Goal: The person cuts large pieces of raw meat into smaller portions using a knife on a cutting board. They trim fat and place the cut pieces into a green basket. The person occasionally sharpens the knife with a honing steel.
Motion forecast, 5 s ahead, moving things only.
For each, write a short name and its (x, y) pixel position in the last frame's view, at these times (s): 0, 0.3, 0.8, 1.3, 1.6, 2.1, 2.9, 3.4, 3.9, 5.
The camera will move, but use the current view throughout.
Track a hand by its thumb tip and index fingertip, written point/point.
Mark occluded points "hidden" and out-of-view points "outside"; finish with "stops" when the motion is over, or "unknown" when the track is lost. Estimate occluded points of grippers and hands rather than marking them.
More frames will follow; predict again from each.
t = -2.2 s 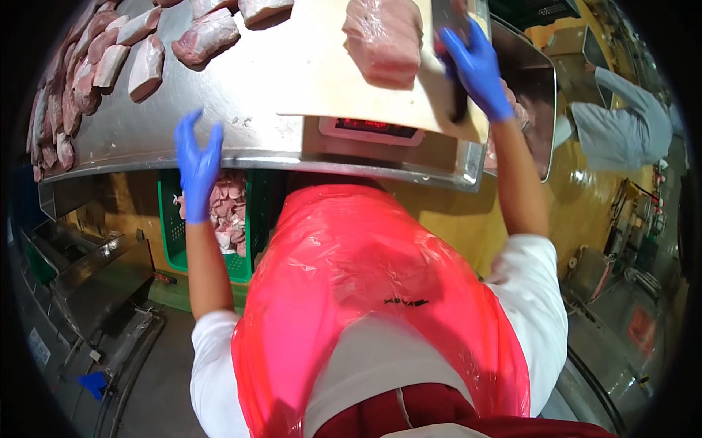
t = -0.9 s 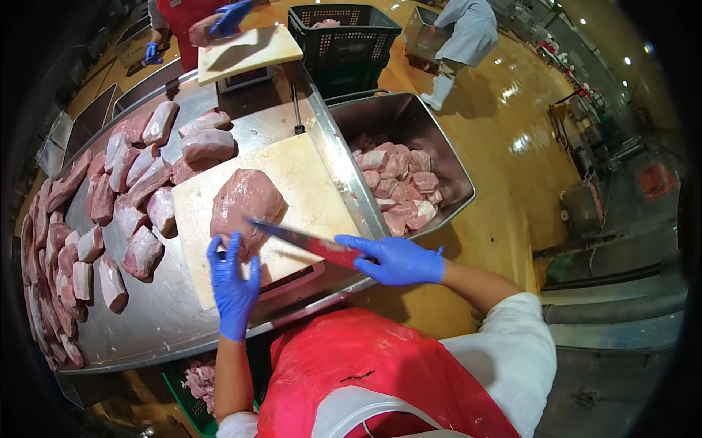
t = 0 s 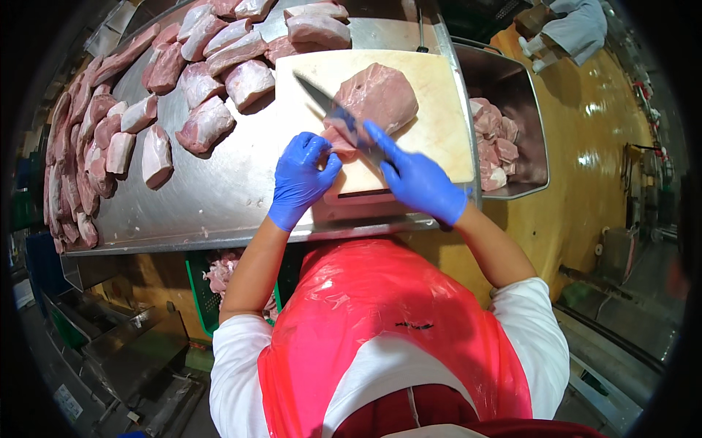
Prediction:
large black-handled knife: (353, 131) (393, 168) (406, 114) (393, 120) (354, 94) (362, 99) (410, 95) (411, 115) (362, 116) (329, 107)
left hand: (330, 157)/(326, 152) (324, 154)/(316, 144) (350, 145)/(348, 99) (344, 160)/(342, 132) (342, 177)/(341, 151) (337, 156)/(337, 128) (311, 152)/(305, 122) (308, 158)/(302, 136) (335, 158)/(335, 145) (333, 160)/(334, 149)
right hand: (385, 168)/(374, 122) (435, 215)/(413, 170) (408, 135)/(417, 95) (411, 155)/(412, 114) (372, 117)/(368, 77) (375, 121)/(374, 80) (419, 124)/(428, 87) (408, 129)/(415, 87) (374, 138)/(368, 92) (348, 135)/(336, 89)

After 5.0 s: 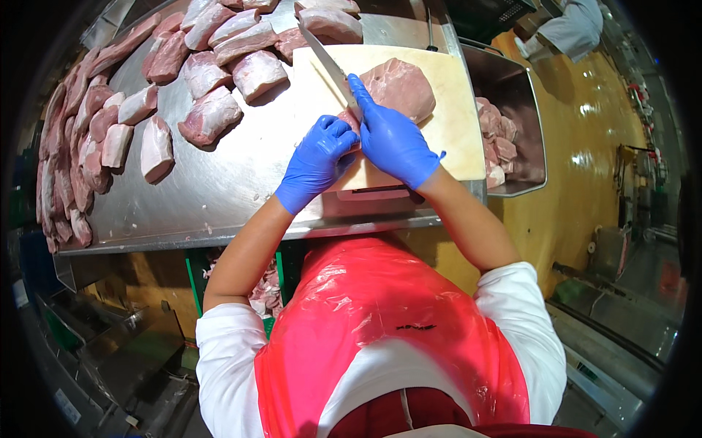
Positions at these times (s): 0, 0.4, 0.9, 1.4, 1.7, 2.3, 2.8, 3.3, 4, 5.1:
large black-handled knife: (351, 101) (444, 185) (471, 136) (468, 118) (457, 89) (538, 131) (425, 127) (423, 121) (412, 110) (404, 98)
rounded pink pork chunk: (395, 93) (392, 98) (392, 98) (392, 98) (392, 98) (517, 124) hidden hidden hidden hidden
small pork trimming: (347, 120) (328, 87) (171, 235) hidden hidden hidden hidden hidden hidden hidden
pork loin chunk with silvery membrane: (209, 116) (209, 116) (209, 116) (209, 116) (209, 116) (209, 116) (209, 116) (209, 116) (212, 135) (230, 152)
left hand: (351, 154)/(354, 143) (319, 97)/(316, 89) (170, 248)/(163, 234) (313, 113)/(308, 93) (335, 87)/(332, 73) (479, 114)/(477, 110) (249, 119)/(237, 93) (239, 97)/(232, 67) (235, 108)/(225, 105) (231, 147)/(213, 129)
right hand: (370, 129)/(360, 82) (485, 224)/(454, 185) (467, 143)/(466, 149) (464, 128)/(459, 131) (454, 96)/(447, 94) (529, 131)/(527, 128) (424, 139)/(425, 147) (416, 131)/(415, 137) (403, 119)/(405, 126) (396, 104)/(395, 110)

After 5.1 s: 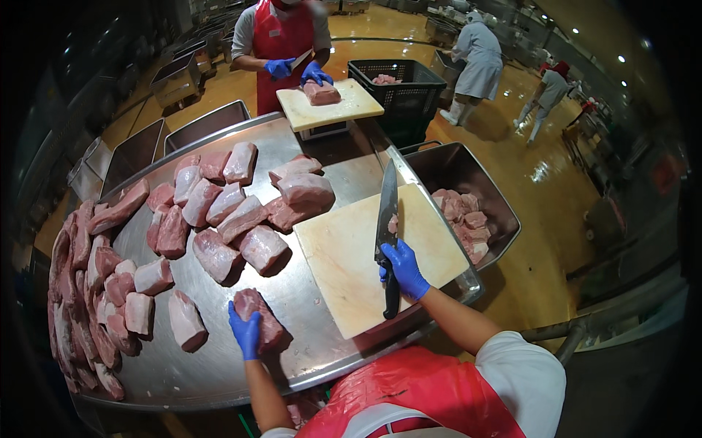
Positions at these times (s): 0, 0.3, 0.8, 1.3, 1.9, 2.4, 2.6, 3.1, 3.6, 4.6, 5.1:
large black-handled knife: (387, 239) (393, 238) (416, 236) (404, 248) (395, 215) (414, 232) (413, 245) (403, 243) (412, 248) (430, 244) (430, 244)
pork loin chunk with silvery membrane: (259, 319) (271, 294) (379, 254) (373, 258) (374, 251) (390, 249) (380, 251) stops
left hand: (257, 314)/(234, 299) (268, 295)/(257, 267) (381, 298)/(353, 270) (355, 299)/(338, 276) (367, 234)/(363, 225) (379, 252)/(374, 236) (361, 226)/(351, 216) (319, 318)/(302, 300) (335, 421)/(323, 416) outside outside
right hand: (383, 246)/(384, 250) (394, 242)/(392, 249) (424, 242)/(421, 245) (412, 254)/(409, 256) (401, 219)/(394, 222) (421, 235)/(414, 237) (419, 247)/(416, 248) (412, 244)/(415, 238) (428, 256)/(427, 246) (361, 409)/(356, 395) (331, 423)/(332, 403)

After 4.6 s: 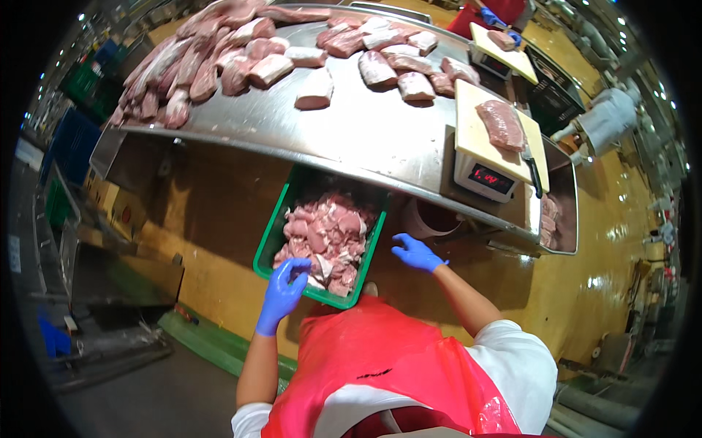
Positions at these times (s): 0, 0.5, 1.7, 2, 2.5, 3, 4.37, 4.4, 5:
white fat-covered pork chunk: (315, 89) (315, 89) (315, 89) (315, 89) (315, 89) (315, 89) (352, 84) (354, 88) (414, 86)
square pale pork chunk: (270, 70) (270, 70) (270, 70) (270, 70) (270, 70) (270, 70) (342, 71) (348, 70) (370, 67)
thick red-ended pork chunk: (236, 74) (236, 74) (236, 74) (236, 74) (239, 80) (239, 88) (295, 110) (304, 109) (390, 99)
pink and white pork chunk: hidden (229, 58) (229, 58) (229, 58) (242, 60) (243, 71) (318, 85) (326, 84) (392, 79)
pink pork chunk with fat edge: hidden hidden (228, 58) (228, 58) (233, 55) (234, 61) (295, 96) (304, 96) (380, 96)
lean red pork chunk: hidden hidden (263, 27) (263, 27) (266, 39) (254, 49) stops
left hand: (304, 274)/(307, 264) (269, 240)/(275, 230) (211, 110)/(217, 90) (230, 87)/(236, 67) (233, 76)/(229, 56) (237, 81)/(231, 64) (289, 111)/(305, 84) (297, 110)/(312, 83) (387, 101)/(388, 74)
right hand: (393, 249)/(395, 239) (354, 248)/(370, 231) (252, 126)/(262, 114) (263, 74)/(271, 68) (270, 29)/(275, 34) (254, 50)/(255, 44) (277, 136)/(307, 112) (288, 134)/(319, 111) (379, 116)/(412, 100)

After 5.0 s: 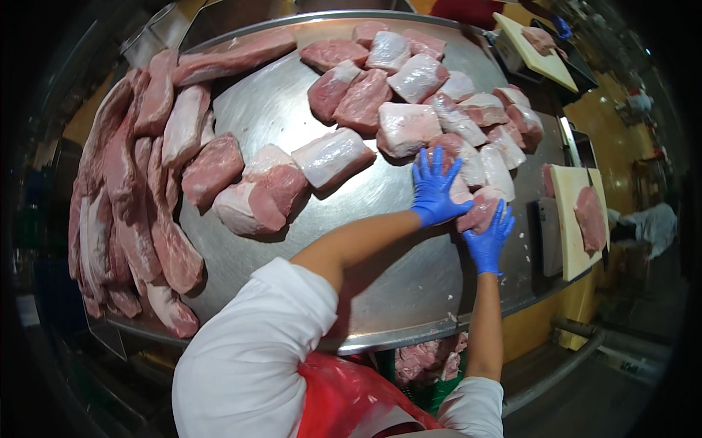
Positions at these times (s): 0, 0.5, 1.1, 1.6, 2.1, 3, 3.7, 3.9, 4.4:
white fat-covered pork chunk: (496, 172) (513, 163) stops
thick red-ended pork chunk: (480, 210) (509, 206) stops
pink and white pork chunk: (461, 159) (482, 158) stops
pink pork chunk with fat edge: (450, 188) (453, 172) (458, 178) stops
red and white pork chunk: (276, 177) (276, 177) (283, 188) (378, 224) (395, 237) (395, 237) (424, 219) (447, 203) (456, 197)
rounded white pork chunk: (246, 210) (246, 210) (285, 250) (355, 299) (371, 293) (431, 313) (485, 260) (502, 241) (515, 235)
lean red pork chunk: (212, 170) (212, 170) (254, 202) (323, 250) (316, 245) (385, 295) (438, 265) (465, 249) (486, 257)
marbled fatty pork chunk: hidden hidden hidden hidden hidden (206, 195) (385, 246) (422, 236) (433, 244)
left hand: (470, 206)/(459, 159) (345, 183)/(339, 147) (277, 206)/(250, 180) (240, 117)/(221, 114) (239, 119)/(232, 112) (215, 220)/(213, 177) (390, 258)/(386, 220) (434, 245)/(427, 210) (419, 298)/(422, 260)
right hand: (461, 223)/(499, 198) (433, 187)/(449, 156) (285, 212)/(284, 168) (359, 254)/(365, 218) (289, 278)/(299, 242) (365, 320)/(390, 296) (428, 291)/(451, 262) (454, 279)/(474, 247) (436, 350)/(451, 341)

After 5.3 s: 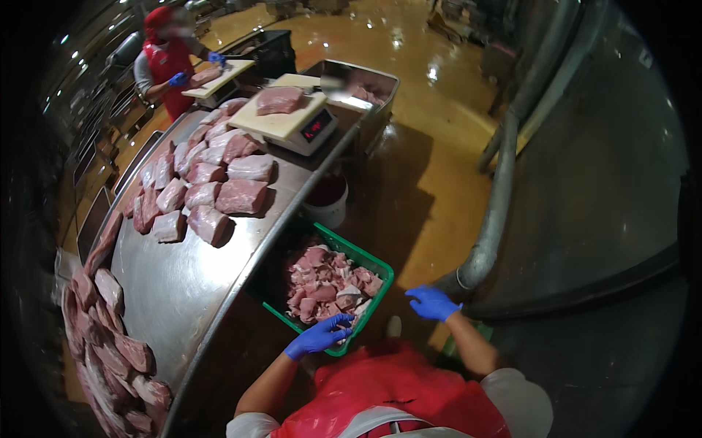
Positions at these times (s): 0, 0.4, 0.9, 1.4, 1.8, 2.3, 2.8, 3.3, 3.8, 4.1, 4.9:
large black-handled knife: (302, 90) (302, 90) (302, 90) (302, 90) (302, 90) (307, 90) (274, 77) (299, 72) (305, 100) (300, 94) (295, 86)
left hand: (348, 332)/(352, 319) (350, 297)/(348, 285) (402, 194)/(395, 189) (371, 155)/(362, 155) (310, 124)/(302, 118) (274, 107)/(261, 101) (288, 114)/(271, 120) (274, 124)/(264, 124) (279, 133)/(277, 136) (284, 134)/(283, 137) (282, 115)/(279, 120)
right hand: (410, 301)/(406, 293) (441, 271)/(435, 265) (430, 205)/(423, 205) (378, 120)/(371, 121) (316, 105)/(305, 93) (310, 102)/(307, 102) (281, 87)/(275, 86) (306, 84)/(301, 81) (318, 104)/(313, 102) (317, 99)/(296, 93) (308, 91)/(291, 84)

